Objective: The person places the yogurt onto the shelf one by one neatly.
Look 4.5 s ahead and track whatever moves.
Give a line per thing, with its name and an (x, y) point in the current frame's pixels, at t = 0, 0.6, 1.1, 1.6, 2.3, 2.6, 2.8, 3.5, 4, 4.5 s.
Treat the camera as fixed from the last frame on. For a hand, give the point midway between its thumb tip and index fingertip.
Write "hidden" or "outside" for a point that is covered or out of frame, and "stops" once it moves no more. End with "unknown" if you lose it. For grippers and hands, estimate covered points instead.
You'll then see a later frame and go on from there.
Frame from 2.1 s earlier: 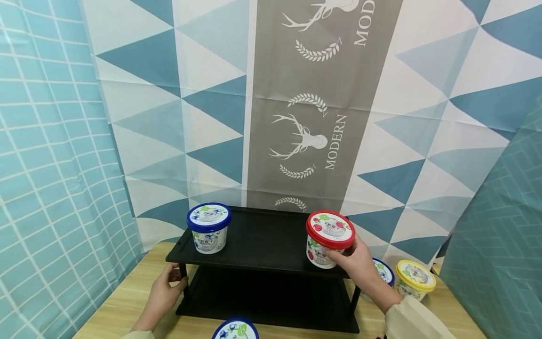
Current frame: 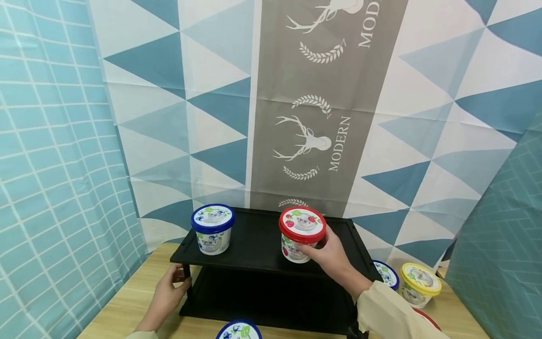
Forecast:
red-lidded yogurt tub: (301, 234) (293, 234) (284, 235) (280, 233) (272, 232) (270, 232) (269, 231) (268, 231) (267, 231) (264, 229)
right hand: (299, 234) (290, 234) (281, 235) (277, 233) (269, 231) (267, 230) (266, 230) (266, 230) (265, 229) (262, 227)

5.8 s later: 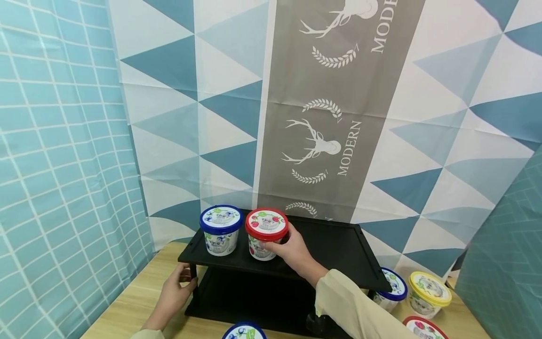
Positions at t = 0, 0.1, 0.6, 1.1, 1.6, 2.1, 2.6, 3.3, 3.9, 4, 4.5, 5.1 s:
right hand: (263, 231) (262, 231) (259, 232) (260, 233) (262, 235) (267, 234) (280, 237) (294, 249) (301, 263) (301, 268) (295, 292) (287, 315)

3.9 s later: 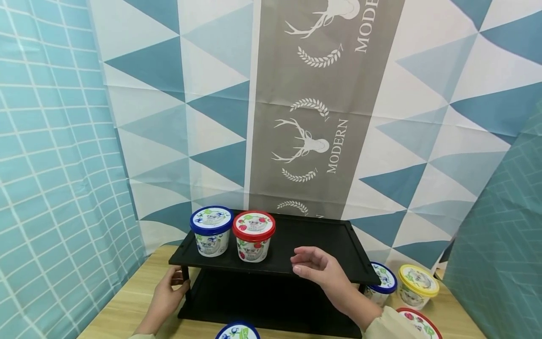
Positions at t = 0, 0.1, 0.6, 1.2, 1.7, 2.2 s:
right hand: (292, 260) (291, 265) (286, 289) (280, 312) (273, 327) (268, 331)

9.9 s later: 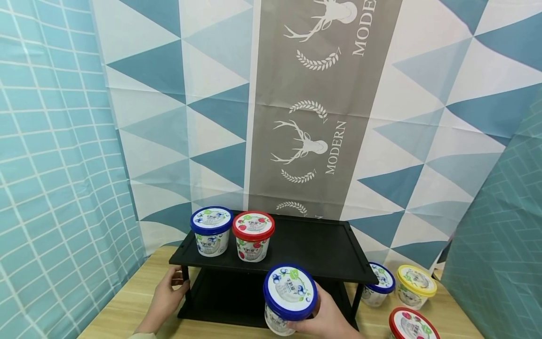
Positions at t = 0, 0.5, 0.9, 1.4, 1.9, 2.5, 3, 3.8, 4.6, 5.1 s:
blue-lidded yogurt tub: (289, 299) (297, 290) (303, 280) (313, 259) (316, 251) (314, 243) (313, 241) (308, 238) (302, 239) (298, 239)
right hand: (287, 297) (296, 289) (305, 280) (314, 261) (316, 250) (315, 242) (313, 240) (307, 237) (301, 237) (298, 236)

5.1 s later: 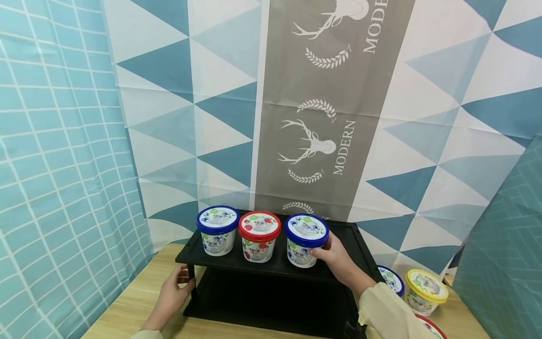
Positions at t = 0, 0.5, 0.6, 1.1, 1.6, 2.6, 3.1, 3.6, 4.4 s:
right hand: (304, 238) (303, 238) (302, 239) (301, 240) (305, 242) (312, 241) (347, 246) (384, 268) (435, 310)

